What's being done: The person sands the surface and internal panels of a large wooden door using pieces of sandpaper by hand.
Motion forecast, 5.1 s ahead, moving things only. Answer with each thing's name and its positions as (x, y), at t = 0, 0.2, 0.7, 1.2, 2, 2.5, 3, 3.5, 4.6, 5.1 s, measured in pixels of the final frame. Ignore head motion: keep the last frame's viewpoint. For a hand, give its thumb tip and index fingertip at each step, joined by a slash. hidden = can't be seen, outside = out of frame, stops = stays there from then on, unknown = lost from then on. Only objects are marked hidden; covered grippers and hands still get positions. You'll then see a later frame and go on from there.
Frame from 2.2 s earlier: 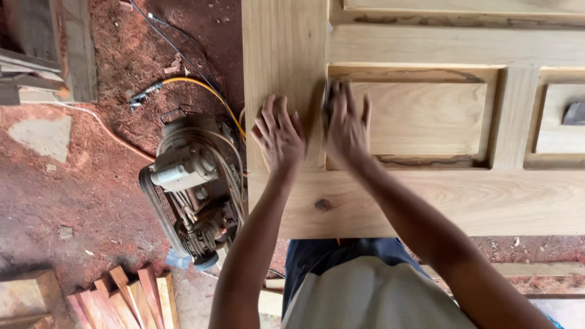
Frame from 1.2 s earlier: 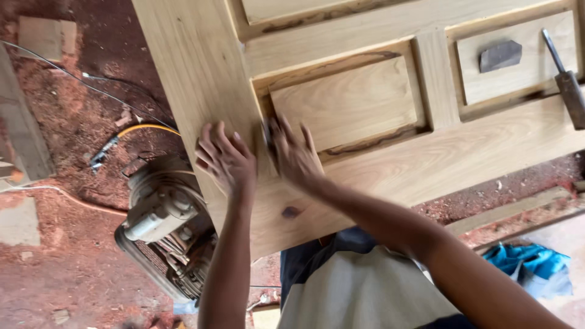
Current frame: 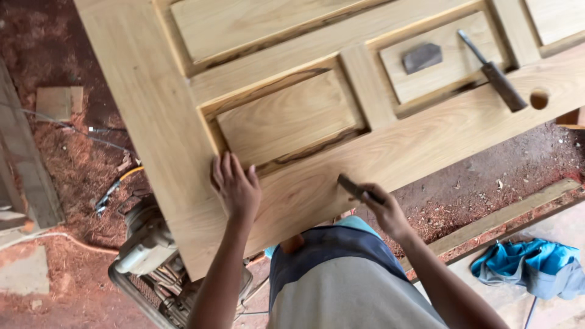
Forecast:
folded dark sandpaper piece: (355, 188) (384, 196) (473, 182) (370, 121) (337, 81) (332, 71) (347, 101) (334, 70) (369, 103) (339, 71)
left hand: (251, 165)/(233, 155) (264, 164)/(250, 156) (324, 116)/(314, 99) (348, 154)/(343, 140) (318, 115)/(306, 99) (317, 116)/(307, 101) (317, 114)/(306, 98) (316, 117)/(306, 102) (375, 112)/(367, 94) (356, 85)/(341, 72)
right hand: (361, 197)/(355, 189) (393, 204)/(382, 196) (483, 194)/(471, 181) (374, 136)/(370, 120) (345, 96)/(338, 75) (334, 85)/(332, 60) (347, 114)/(348, 96) (338, 84)/(337, 62) (384, 110)/(377, 85) (401, 110)/(401, 95)

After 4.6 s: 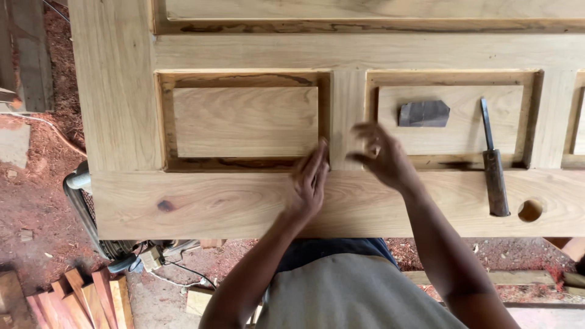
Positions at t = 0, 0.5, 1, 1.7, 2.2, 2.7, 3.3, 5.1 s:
folded dark sandpaper piece: (324, 152) (323, 94) (327, 123) (328, 91) (331, 130) (331, 93) (373, 81) (331, 125)
left hand: (326, 164)/(325, 141) (335, 117)/(325, 96) (334, 138)/(328, 117) (339, 108)/(326, 89) (339, 149)/(331, 127) (340, 107)/(329, 89) (293, 166)/(277, 147) (224, 168)/(227, 181)
right hand: (346, 161)/(355, 128) (369, 165)/(376, 150) (374, 161)/(377, 149) (369, 159)/(374, 150) (371, 156)/(376, 150) (372, 159)/(376, 154) (345, 104)/(342, 104) (327, 129)/(329, 133)

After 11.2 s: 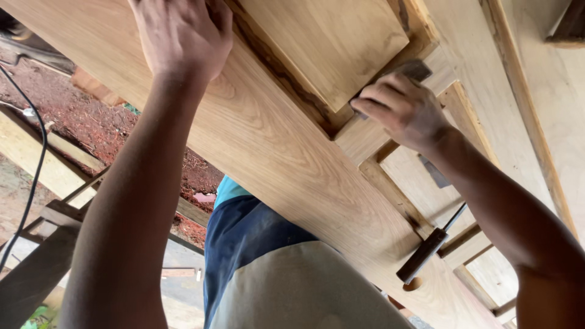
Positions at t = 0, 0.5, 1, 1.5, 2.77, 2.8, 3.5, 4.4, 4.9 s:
folded dark sandpaper piece: (398, 80) (437, 51) (368, 189) (326, 272) (287, 268) (289, 268) (281, 275) (340, 188) (382, 159)
left hand: (212, 4)/(201, 3) outside outside (303, 110)/(306, 90) (292, 114)/(298, 99) (303, 131)/(312, 112) (291, 103)/(297, 92) (334, 209)/(354, 181) (385, 164)/(375, 151)
right hand: (365, 99)/(355, 100) (401, 67)/(383, 71) (503, 171)/(485, 161) (328, 268)/(323, 261) (295, 263)/(298, 258) (297, 261)/(300, 256) (292, 269)/(294, 263) (321, 209)/(351, 185) (412, 235)/(440, 245)

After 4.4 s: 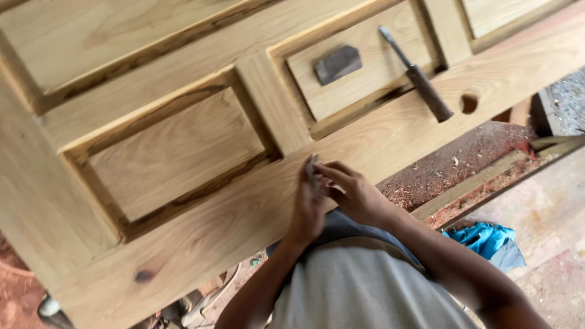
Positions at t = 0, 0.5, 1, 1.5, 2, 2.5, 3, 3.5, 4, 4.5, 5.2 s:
folded dark sandpaper piece: (313, 172) (306, 131) (338, 72) (450, 41) (380, 79) (406, 58) (407, 58) (392, 70) (358, 97) (415, 59) (424, 60)
flat gray sandpaper piece with clipped corners: (337, 65) (337, 65) (346, 65) (444, 48) (500, 41) stops
narrow chisel with wooden handle: (415, 74) (415, 73) (494, 48) (530, 11) (542, 4) (546, 2) (535, 9) outside outside stops
left hand: (325, 183)/(312, 159) (308, 131)/(299, 132) (341, 81)/(333, 84) (456, 39)/(446, 35) (382, 92)/(393, 76) (414, 71)/(425, 58) (417, 73)/(421, 61) (394, 84)/(411, 68) (349, 114)/(377, 99) (420, 72)/(432, 62) (435, 70)/(441, 64)
right hand: (325, 189)/(312, 164) (408, 98)/(430, 72) (487, 69)/(503, 59) (523, 27)/(545, 14) (538, 22)/(555, 10) (547, 15)/(556, 11) (525, 27)/(554, 7) (552, 2)/outside stops

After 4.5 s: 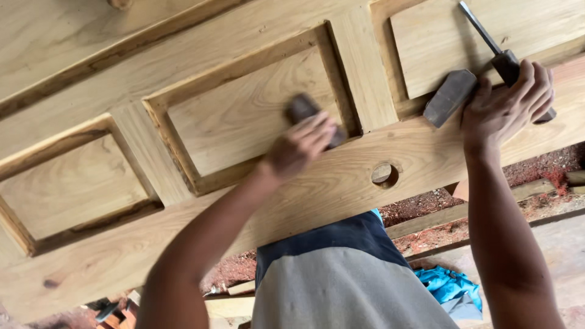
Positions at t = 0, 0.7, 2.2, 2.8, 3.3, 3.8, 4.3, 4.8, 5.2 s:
folded dark sandpaper piece: (315, 121) (323, 125) (319, 125) (256, 199) (267, 205) (281, 127) (304, 119) (264, 133) (234, 156)
narrow chisel with wooden handle: (505, 61) (506, 61) (497, 64) (481, 82) (481, 82) hidden hidden hidden hidden
left hand: (320, 137)/(335, 127) (335, 138)/(343, 133) (330, 143)/(338, 129) (243, 191)/(246, 190) (252, 198)/(251, 199) (136, 144)/(107, 134) (142, 136)/(119, 131) (138, 138)/(116, 130) (141, 138)/(115, 128)
right hand: (486, 76)/(524, 62) (488, 75)/(522, 63) (482, 82)/(514, 69) (257, 192)/(264, 207) (261, 211)/(261, 193) (296, 131)/(275, 138) (310, 142)/(283, 141) (269, 156)/(235, 159) (233, 186)/(220, 181)

